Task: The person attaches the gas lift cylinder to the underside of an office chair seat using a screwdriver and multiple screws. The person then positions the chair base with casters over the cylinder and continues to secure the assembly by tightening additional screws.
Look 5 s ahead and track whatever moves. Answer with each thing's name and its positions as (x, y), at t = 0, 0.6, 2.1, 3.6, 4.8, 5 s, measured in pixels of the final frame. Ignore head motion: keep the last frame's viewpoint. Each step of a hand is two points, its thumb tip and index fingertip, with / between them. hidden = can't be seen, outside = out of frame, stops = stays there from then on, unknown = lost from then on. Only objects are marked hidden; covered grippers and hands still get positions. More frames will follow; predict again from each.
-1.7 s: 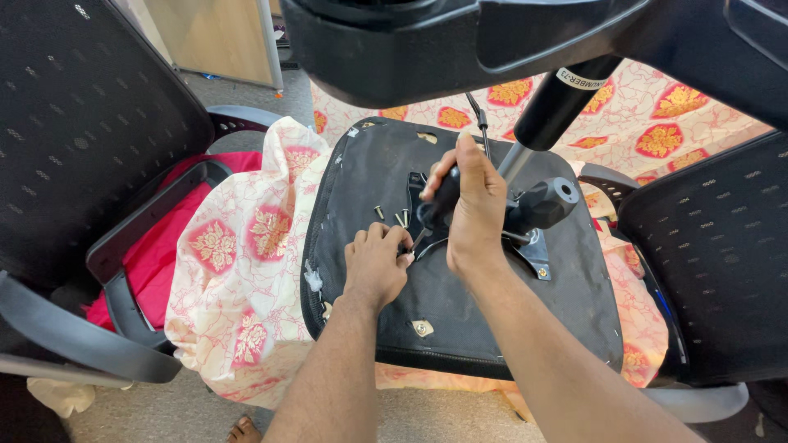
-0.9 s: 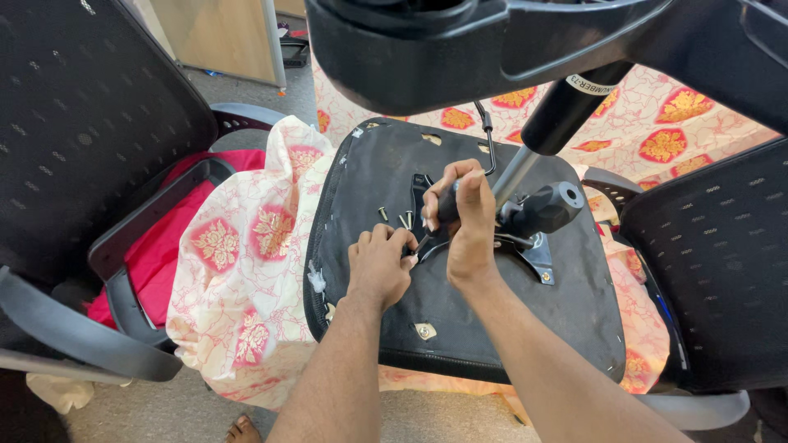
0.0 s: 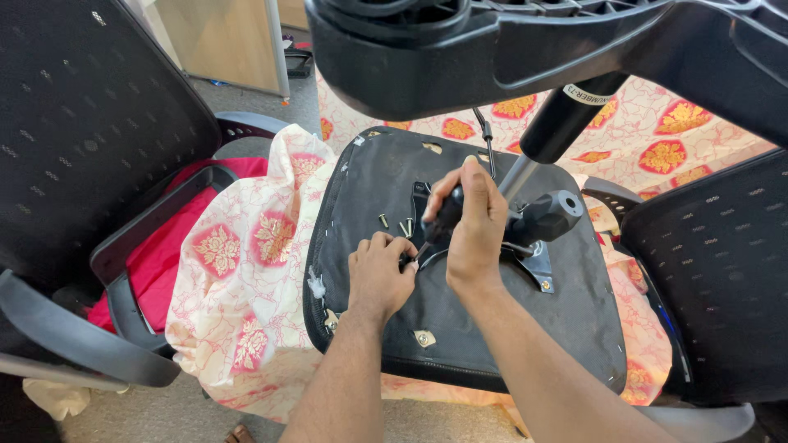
black-handled screwdriver: (443, 219) (444, 201) (444, 221) (444, 226) (457, 219) (442, 212)
right hand: (475, 162)/(447, 190) (473, 141)/(451, 170) (463, 166)/(452, 184) (450, 179)/(436, 223) (478, 161)/(459, 194) (450, 164)/(451, 178)

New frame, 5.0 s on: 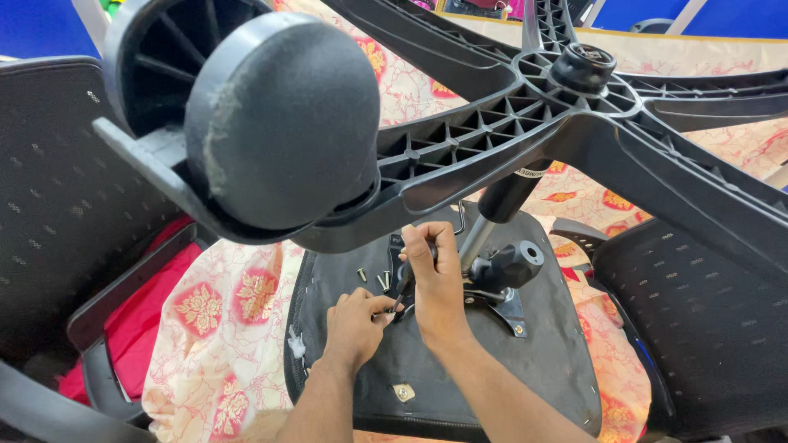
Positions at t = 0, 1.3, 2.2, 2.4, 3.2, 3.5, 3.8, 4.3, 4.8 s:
black-handled screwdriver: (408, 276) (413, 271) (424, 269) (413, 269) (428, 267) (413, 266) (427, 269) (423, 270) (416, 265)
right hand: (412, 231)/(414, 242) (427, 230)/(413, 244) (436, 218)/(420, 246) (428, 226)/(418, 241) (435, 221)/(422, 264) (428, 222)/(415, 231) (437, 227)/(423, 267) (429, 227)/(414, 264) (432, 223)/(418, 243)

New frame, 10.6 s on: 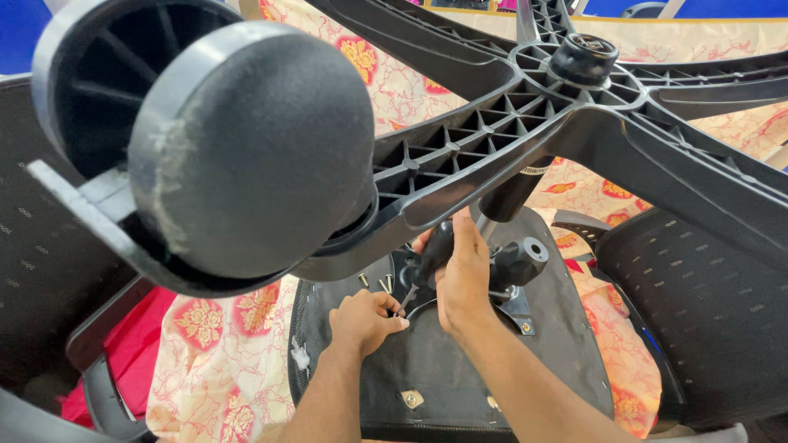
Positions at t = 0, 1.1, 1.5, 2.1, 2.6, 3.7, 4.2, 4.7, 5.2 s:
black-handled screwdriver: (432, 256) (433, 262) (424, 265) (423, 265) (433, 264) (439, 264) (436, 267) (437, 270) (437, 279)
right hand: (462, 216)/(438, 230) (455, 221)/(431, 235) (448, 221)/(428, 228) (443, 217)/(427, 224) (447, 221)/(434, 232) (456, 214)/(443, 235) (442, 221)/(426, 255) (452, 220)/(430, 255) (448, 224)/(427, 269)

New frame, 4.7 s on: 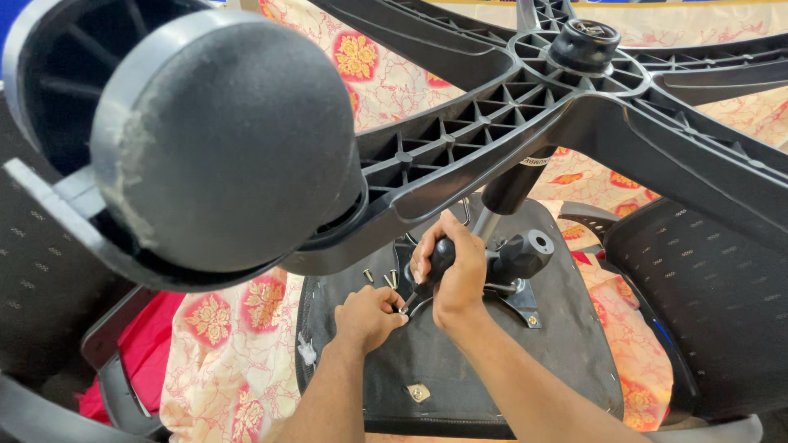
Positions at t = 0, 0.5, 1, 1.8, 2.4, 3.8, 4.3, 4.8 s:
black-handled screwdriver: (437, 262) (437, 270) (432, 260) (436, 265) (429, 260) (421, 257) (421, 258) (436, 257)
right hand: (451, 212)/(430, 248) (447, 215)/(427, 261) (454, 212)/(432, 244) (454, 216)/(434, 246) (457, 216)/(430, 238) (443, 206)/(428, 222) (433, 206)/(423, 211) (460, 211)/(442, 224)

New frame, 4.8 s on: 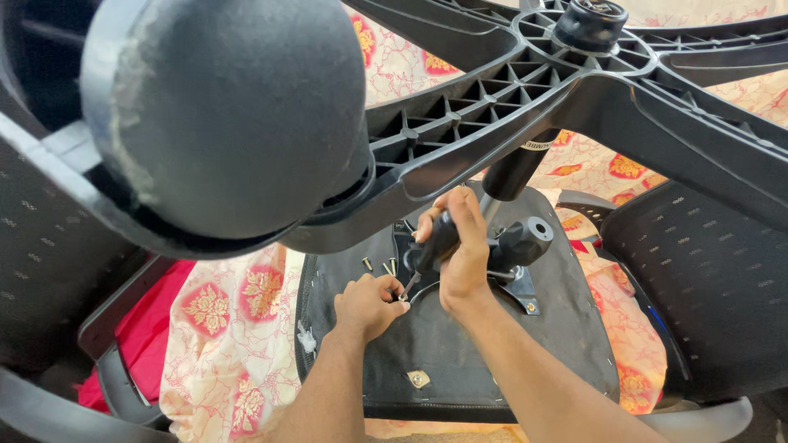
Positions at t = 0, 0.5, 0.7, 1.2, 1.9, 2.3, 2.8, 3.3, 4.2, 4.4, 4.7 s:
right hand: (459, 197)/(441, 211) (459, 195)/(433, 224) (449, 195)/(432, 203) (450, 198)/(436, 214) (438, 197)/(427, 209) (461, 197)/(431, 228) (460, 200)/(426, 230) (448, 190)/(430, 222) (453, 190)/(427, 226) (456, 192)/(438, 210) (466, 185)/(437, 219)

